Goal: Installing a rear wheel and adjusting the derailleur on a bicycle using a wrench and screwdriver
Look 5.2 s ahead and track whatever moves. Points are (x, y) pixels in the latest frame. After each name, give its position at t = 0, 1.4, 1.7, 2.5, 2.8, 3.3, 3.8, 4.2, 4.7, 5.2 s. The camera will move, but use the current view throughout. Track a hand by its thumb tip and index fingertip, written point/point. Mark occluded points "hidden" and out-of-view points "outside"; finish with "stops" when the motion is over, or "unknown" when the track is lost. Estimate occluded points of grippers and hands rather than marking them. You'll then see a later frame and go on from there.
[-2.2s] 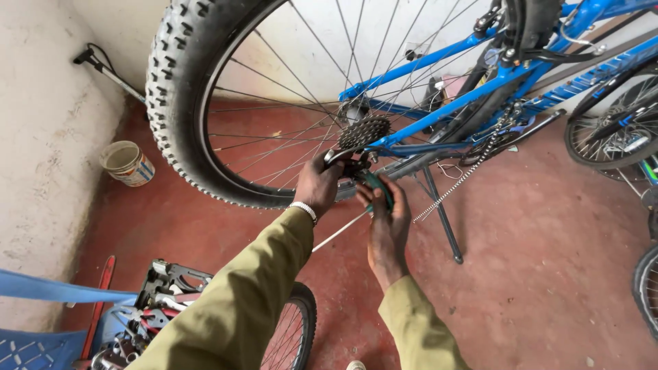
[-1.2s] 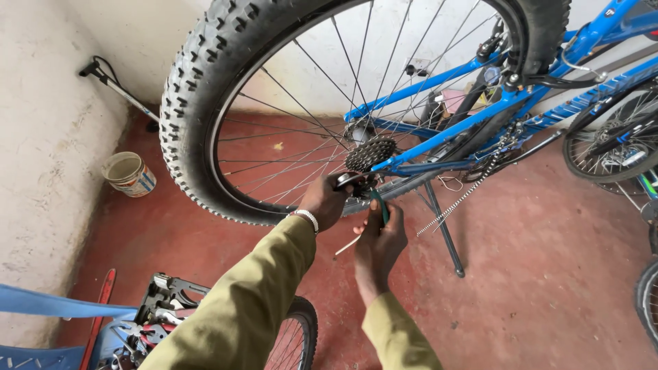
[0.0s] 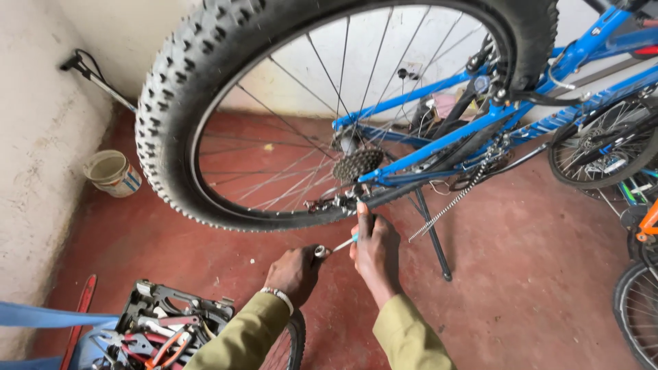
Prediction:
silver combination wrench: (315, 254) (304, 209) (321, 202) (271, 236) (280, 259) (183, 333) outside outside outside (176, 302)
teal three-way hex key: (358, 232) (358, 229) (359, 229) (361, 229) (325, 270) (195, 303) outside outside stops
screwdriver with amber and black handle: (347, 244) (342, 240) (342, 240) (342, 241) (308, 287) (206, 340) outside (104, 362) (92, 357) (242, 307)
left hand: (322, 255)/(322, 264) (305, 211)/(309, 209) (338, 200)/(337, 204) (300, 223)/(299, 220) (280, 270)/(294, 259) (198, 324)/(194, 327) outside outside (57, 368)/outside (162, 272)/(172, 269)
right hand: (361, 204)/(353, 236) (367, 203)/(349, 231) (368, 204)/(353, 231) (366, 208)/(352, 234) (327, 250)/(318, 280) (199, 292)/(187, 318) outside outside/(137, 368) outside/(134, 362) (274, 332)/(277, 308)

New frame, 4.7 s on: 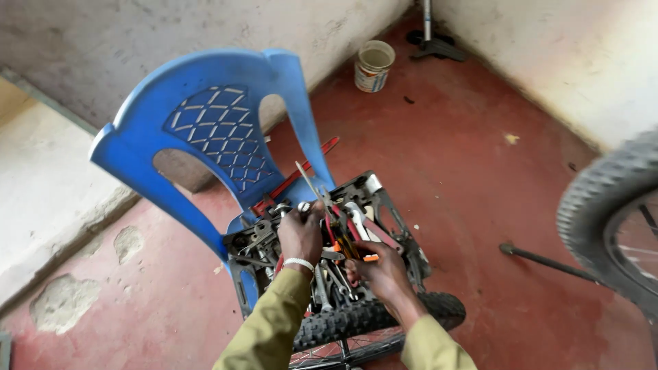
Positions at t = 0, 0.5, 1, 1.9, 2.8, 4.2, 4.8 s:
silver combination wrench: (306, 214) (559, 281) outside outside outside outside outside
screwdriver with amber and black handle: (329, 214) (602, 355) outside hidden hidden hidden hidden
left hand: (322, 204)/(321, 214) (576, 232)/(581, 237) outside unknown
right hand: (343, 265)/(348, 247) outside outside unknown

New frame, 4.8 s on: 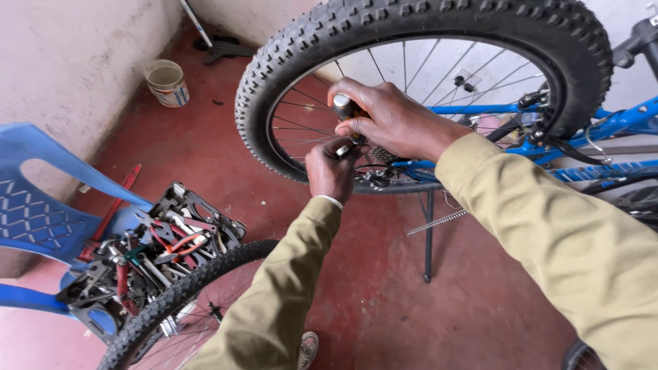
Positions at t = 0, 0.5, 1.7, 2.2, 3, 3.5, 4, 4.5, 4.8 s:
silver combination wrench: (342, 151) (343, 151) (345, 184) (395, 207) (393, 214) (398, 215) (392, 212) (402, 215) (396, 215)
screwdriver with amber and black handle: (351, 121) (348, 124) (332, 132) (353, 129) (393, 134) (388, 141) (411, 155) (403, 156) (422, 157)
left hand: (366, 149)/(360, 143) (366, 149)/(361, 147) (363, 195)/(359, 176) (348, 161)/(371, 168) (370, 168)/(375, 173) (369, 172)/(375, 177) (365, 170)/(371, 173) (375, 172)/(384, 175) (368, 170)/(374, 173)
right hand: (336, 131)/(330, 104) (335, 134)/(330, 106) (326, 140)/(298, 116) (345, 130)/(313, 93) (373, 105)/(420, 105) (394, 153)/(386, 131) (439, 163)/(432, 136) (408, 147)/(428, 146) (434, 170)/(448, 150)

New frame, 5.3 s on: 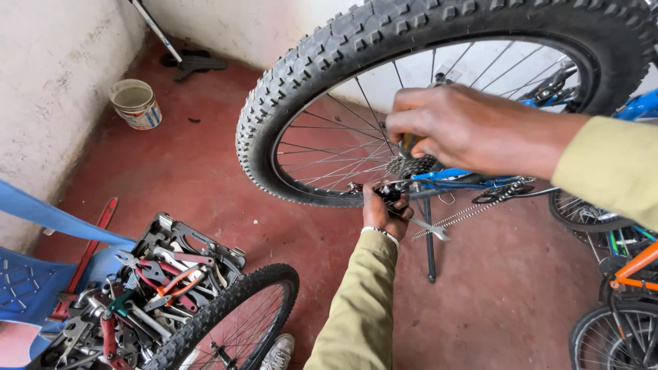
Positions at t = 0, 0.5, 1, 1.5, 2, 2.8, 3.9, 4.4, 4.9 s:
silver combination wrench: (417, 221) (416, 224) (417, 226) (415, 225) (416, 228) (401, 239) (434, 280) (401, 313) (267, 303)
screwdriver with amber and black handle: (407, 149) (377, 160) (400, 121) (396, 145) (419, 152) (505, 193) (449, 281) (408, 322) (258, 342)
left hand: (382, 183)/(385, 186) (384, 181)/(390, 181) (382, 183)/(392, 181) (381, 183)/(387, 184) (380, 185)/(387, 185) (383, 193)/(374, 203) (482, 279)/(486, 274) (422, 297)/(428, 324) (244, 313)/(275, 318)
right hand: (421, 150)/(411, 147) (360, 161)/(380, 141) (406, 145)/(404, 140) (413, 143)/(398, 144) (406, 136)/(465, 125) (562, 215)/(544, 217) (427, 324)/(425, 314) (436, 366)/(401, 367) outside

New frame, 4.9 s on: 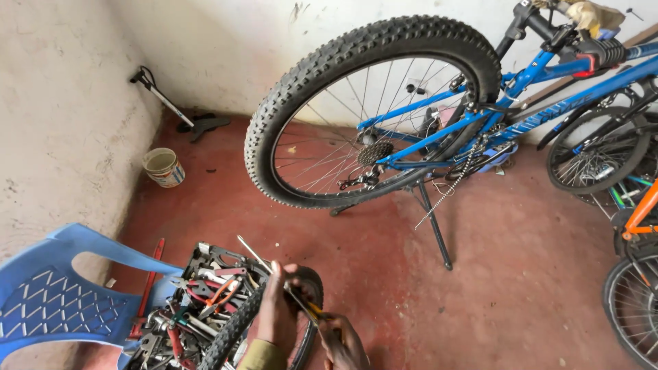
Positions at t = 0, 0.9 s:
silver combination wrench: (291, 269) (181, 296)
screwdriver with amber and black handle: (288, 288) (192, 325)
left hand: (274, 263)/(296, 268) (186, 326)/(185, 308)
right hand: (322, 322)/(317, 320) (187, 328)/(175, 324)

